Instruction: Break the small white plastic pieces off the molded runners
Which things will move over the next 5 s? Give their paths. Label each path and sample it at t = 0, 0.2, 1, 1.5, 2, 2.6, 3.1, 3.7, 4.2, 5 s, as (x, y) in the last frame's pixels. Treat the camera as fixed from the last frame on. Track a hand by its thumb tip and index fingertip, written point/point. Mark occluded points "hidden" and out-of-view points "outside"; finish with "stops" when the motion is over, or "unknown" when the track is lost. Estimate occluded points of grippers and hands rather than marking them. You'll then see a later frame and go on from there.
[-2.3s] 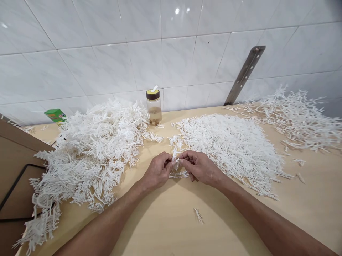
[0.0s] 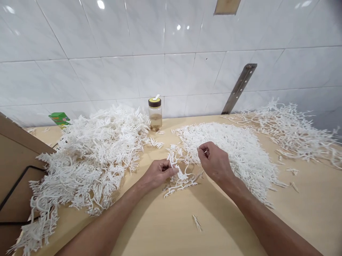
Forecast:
left hand: (181, 171)/(176, 175) (181, 168)/(177, 173) (182, 167)/(173, 174) (181, 171)/(172, 177) (182, 170)/(176, 175) (180, 165)/(172, 172) (179, 168)/(172, 174) (180, 168)/(173, 175) (179, 164)/(172, 172) (179, 168)/(173, 174)
right hand: (201, 149)/(201, 151) (203, 147)/(203, 146) (181, 167)/(180, 170) (183, 169)/(180, 172) (207, 147)/(208, 148) (182, 166)/(178, 169) (182, 170)/(180, 174) (201, 152)/(202, 154) (184, 163)/(182, 166) (182, 168)/(182, 174)

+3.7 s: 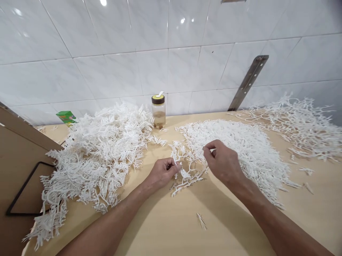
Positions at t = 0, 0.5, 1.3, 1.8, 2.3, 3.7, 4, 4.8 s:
white branched plastic runner: (182, 170) (179, 166) (178, 166) (179, 168) (178, 165) (175, 161) (177, 160) (177, 165)
left hand: (184, 166)/(177, 173) (182, 161)/(175, 169) (183, 166)/(176, 171) (181, 168)/(175, 174) (180, 164)/(174, 171) (175, 156)/(168, 166) (177, 157)/(171, 165) (181, 161)/(176, 167)
right hand: (205, 150)/(206, 152) (188, 160)/(185, 164) (185, 166)/(186, 171) (188, 172)/(188, 175) (184, 166)/(183, 170) (200, 150)/(202, 152) (193, 154)/(190, 154) (185, 167)/(184, 173)

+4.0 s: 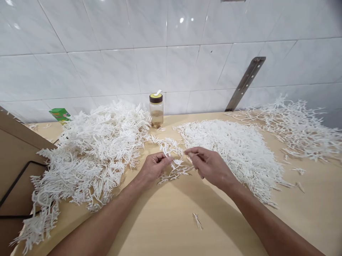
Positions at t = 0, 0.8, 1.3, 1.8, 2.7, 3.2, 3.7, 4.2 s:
left hand: (175, 157)/(168, 165) (178, 161)/(173, 167) (179, 160)/(174, 167) (179, 163)/(173, 169) (173, 165)/(168, 173) (171, 159)/(166, 167) (175, 159)/(171, 167) (177, 160)/(171, 167)
right hand: (191, 154)/(187, 154) (182, 167)/(181, 173) (179, 163)/(178, 166) (181, 166)/(177, 168) (181, 165)/(178, 168) (186, 162)/(184, 166) (186, 157)/(184, 155) (179, 167)/(180, 171)

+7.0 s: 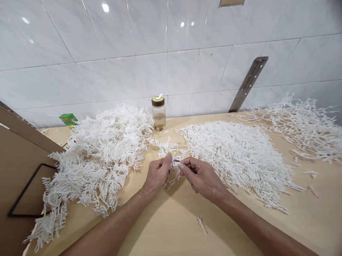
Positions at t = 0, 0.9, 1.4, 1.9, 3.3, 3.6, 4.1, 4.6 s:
left hand: (172, 154)/(172, 173) (184, 166)/(177, 174) (182, 165)/(173, 176) stops
right hand: (180, 166)/(180, 171) (184, 165)/(184, 169) (187, 165)/(184, 167) (186, 164)/(184, 167) (182, 163)/(181, 166) (182, 163)/(181, 167) (181, 163)/(182, 167) (184, 165)/(183, 169)

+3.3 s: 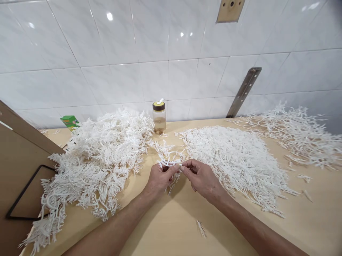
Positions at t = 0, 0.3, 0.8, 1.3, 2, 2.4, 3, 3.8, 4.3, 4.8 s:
left hand: (180, 165)/(176, 173) (181, 165)/(177, 174) (181, 165)/(176, 176) (180, 166)/(175, 174) (177, 161)/(172, 170) (178, 162)/(175, 170) (180, 166)/(176, 174) (177, 162)/(173, 169) (174, 158)/(174, 170) (173, 157)/(177, 165)
right hand: (181, 166)/(181, 170) (182, 166)/(181, 170) (181, 166)/(182, 171) (183, 168)/(183, 172) (200, 155)/(198, 153) (179, 166)/(179, 168) (182, 172)/(184, 176) (196, 159)/(197, 163) (182, 166)/(180, 164) (185, 163)/(186, 170)

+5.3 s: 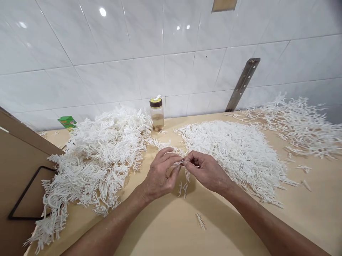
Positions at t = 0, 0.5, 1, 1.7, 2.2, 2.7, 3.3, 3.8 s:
white branched plastic runner: (181, 165) (181, 170) (182, 170) (179, 173) stops
left hand: (179, 167)/(186, 159) (184, 169)/(178, 173) (183, 166)/(177, 174) (179, 162)/(175, 168) (180, 163)/(175, 170) (178, 162)/(173, 169) (177, 164)/(174, 169) (180, 162)/(175, 167)
right hand: (186, 163)/(188, 168) (183, 161)/(184, 165) (182, 161)/(183, 162) (181, 165)/(182, 169) (182, 165)/(181, 168) (184, 170)/(183, 172) (189, 162)/(189, 166) (184, 160)/(183, 165)

